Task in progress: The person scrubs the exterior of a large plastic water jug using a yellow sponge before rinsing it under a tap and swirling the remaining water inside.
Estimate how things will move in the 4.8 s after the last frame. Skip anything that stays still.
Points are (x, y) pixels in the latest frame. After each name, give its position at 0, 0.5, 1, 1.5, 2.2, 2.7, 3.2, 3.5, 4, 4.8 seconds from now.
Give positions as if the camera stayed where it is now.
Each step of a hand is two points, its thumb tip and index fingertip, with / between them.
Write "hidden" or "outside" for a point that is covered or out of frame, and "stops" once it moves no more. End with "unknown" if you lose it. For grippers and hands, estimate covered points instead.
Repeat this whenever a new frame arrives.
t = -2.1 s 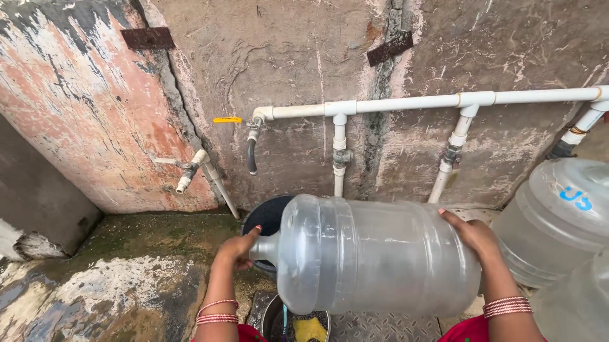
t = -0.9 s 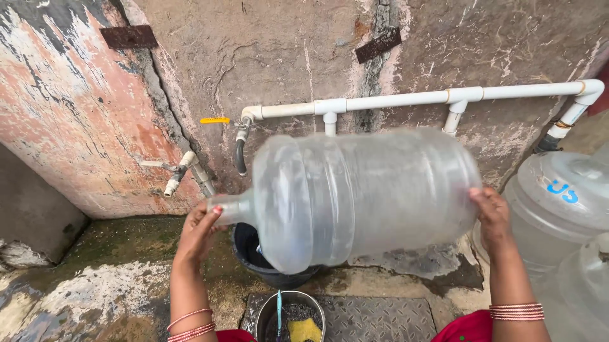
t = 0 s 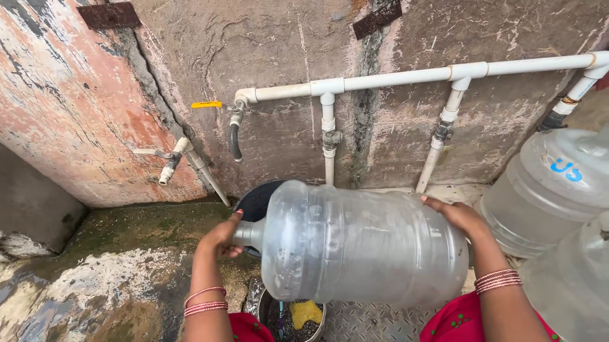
large clear plastic water jug: (362, 245) (390, 161) (363, 225) (371, 149) (378, 240) (403, 157) (360, 208) (362, 209) (381, 162) (379, 146)
left hand: (238, 205)/(244, 227) (207, 189)/(207, 178) (250, 196)/(246, 175) (203, 199)/(225, 197) (254, 206)/(258, 239) (214, 186)/(218, 162) (230, 197)/(245, 221) (236, 201)/(239, 211) (208, 191)/(220, 184) (211, 194)/(209, 170)
right hand: (430, 197)/(445, 212) (531, 169)/(497, 149) (441, 197)/(439, 201) (535, 178)/(511, 145) (447, 196)/(465, 217) (537, 170)/(503, 143) (456, 182)/(463, 187) (457, 182)/(460, 192) (532, 168)/(503, 145) (547, 171)/(515, 161)

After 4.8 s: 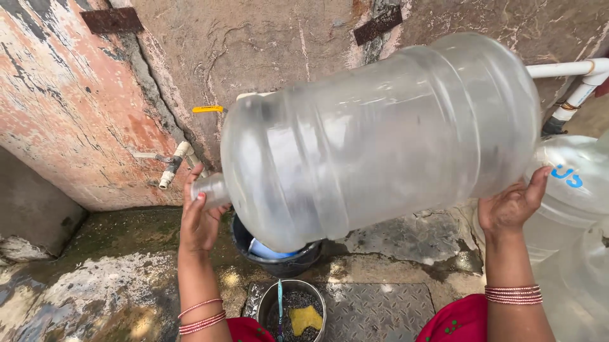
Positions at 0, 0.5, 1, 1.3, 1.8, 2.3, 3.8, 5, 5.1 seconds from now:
large clear plastic water jug: (376, 144) (360, 195) (371, 145) (379, 162) (357, 235) (377, 162) (356, 209) (364, 225) (363, 175)
left hand: (206, 194)/(204, 170) (232, 194)/(242, 208) (205, 191)/(208, 173) (201, 186)/(215, 176) (233, 201)/(238, 222) (211, 184)/(218, 171) (228, 198)/(241, 214) (242, 201)/(238, 208) (224, 197)/(216, 180)
right hand: (543, 168)/(511, 159) (478, 167)/(471, 168) (535, 164)/(497, 154) (527, 168)/(499, 147) (433, 189)/(445, 204) (535, 169)/(509, 140) (450, 173)/(452, 182) (444, 186)/(450, 199) (491, 172)/(473, 166)

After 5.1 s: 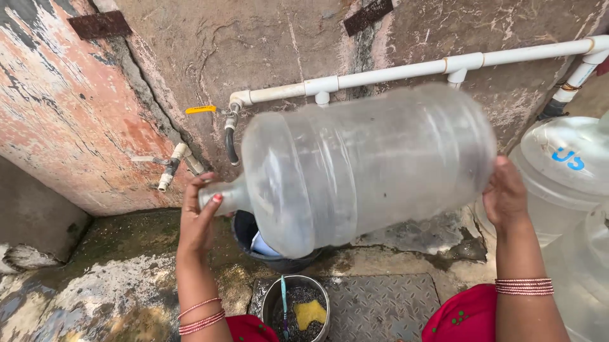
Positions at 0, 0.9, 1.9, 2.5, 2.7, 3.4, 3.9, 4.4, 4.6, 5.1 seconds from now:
large clear plastic water jug: (362, 169) (339, 230) (370, 230) (398, 146) (375, 151) (386, 132) (360, 198) (360, 131) (388, 142) (340, 215)
left hand: (221, 194)/(213, 178) (201, 188)/(211, 193) (244, 204)/(249, 236) (213, 182)/(222, 169) (215, 186)/(230, 184) (212, 190)/(206, 162) (212, 185)/(231, 188) (198, 186)/(180, 156) (198, 186)/(189, 159) (210, 174)/(202, 161)
right hand: (493, 162)/(475, 157) (422, 187)/(422, 196) (439, 183)/(461, 203) (537, 162)/(510, 135) (523, 162)/(499, 142) (553, 163)/(517, 134) (471, 168)/(461, 173) (507, 155)/(474, 148) (547, 166)/(509, 132) (425, 188)/(426, 191)

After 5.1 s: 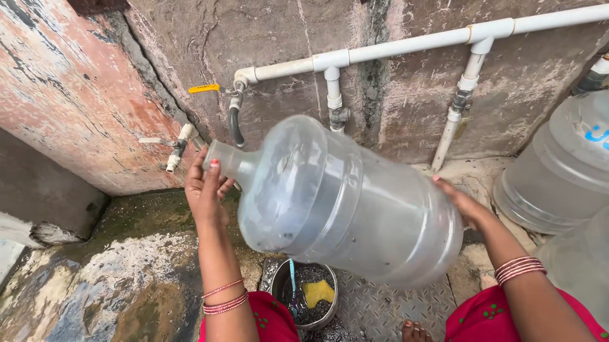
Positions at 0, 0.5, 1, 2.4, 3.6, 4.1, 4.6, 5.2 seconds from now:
large clear plastic water jug: (347, 204) (377, 128) (346, 168) (395, 175) (344, 171) (324, 182) (326, 150) (203, 232)
left hand: (213, 163)/(206, 150) (182, 179)/(188, 158) (196, 179)/(188, 149) (220, 173)/(248, 172) (236, 188)/(218, 160) (238, 182)/(192, 162) (175, 216)/(155, 175) (97, 252)/(19, 236)
right hand: (436, 177)/(437, 180) (553, 148)/(513, 113) (480, 161)/(457, 155) (549, 116)/(532, 123) (481, 175)/(464, 188) (442, 198)/(430, 202) (482, 165)/(468, 156) (338, 237)/(328, 237)

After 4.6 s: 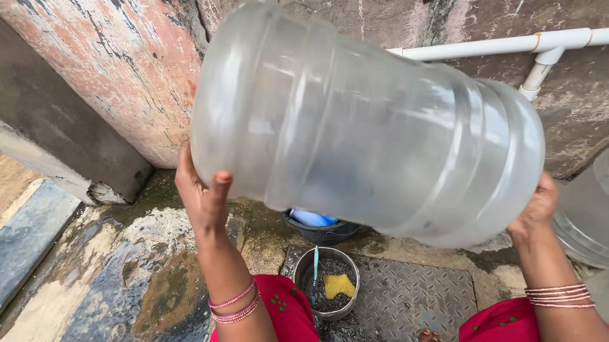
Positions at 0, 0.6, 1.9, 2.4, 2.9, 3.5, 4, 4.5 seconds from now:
large clear plastic water jug: (366, 131) (240, 196) (347, 107) (335, 200) (344, 135) (325, 211) (370, 137) (354, 191)
left hand: (225, 169)/(206, 135) (157, 188)/(97, 164) (152, 208)/(151, 152) (238, 175)/(212, 178) (203, 197)/(171, 147) (230, 183)/(211, 184) (249, 183)/(200, 139) (248, 183)/(235, 172)
right hand: (529, 167)/(514, 156) (364, 226)/(353, 226) (523, 127)/(489, 129) (469, 175)/(459, 187) (510, 150)/(491, 134) (450, 176)/(445, 181) (522, 145)/(498, 145) (496, 162)/(485, 170)

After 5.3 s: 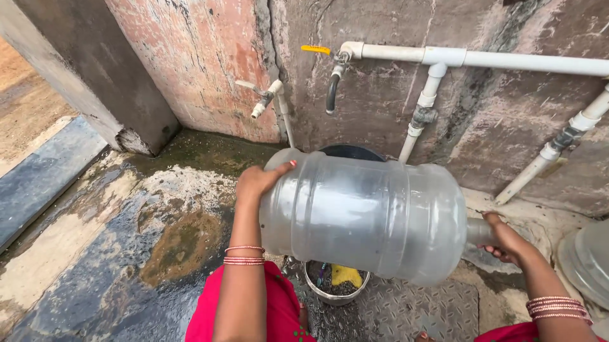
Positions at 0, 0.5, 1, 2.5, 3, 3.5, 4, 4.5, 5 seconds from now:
large clear plastic water jug: (364, 217) (360, 133) (397, 134) (374, 172) (359, 162) (351, 155) (370, 95) (384, 142) (360, 180)
left hand: (291, 163)/(262, 170) (235, 191)/(180, 93) unknown
right hand: (487, 213)/(479, 241) (470, 173)/(455, 174) (348, 218)/(343, 219) (335, 253)/(338, 246) (342, 252)/(343, 250) (347, 250)/(345, 239) (340, 190)/(353, 179) unknown

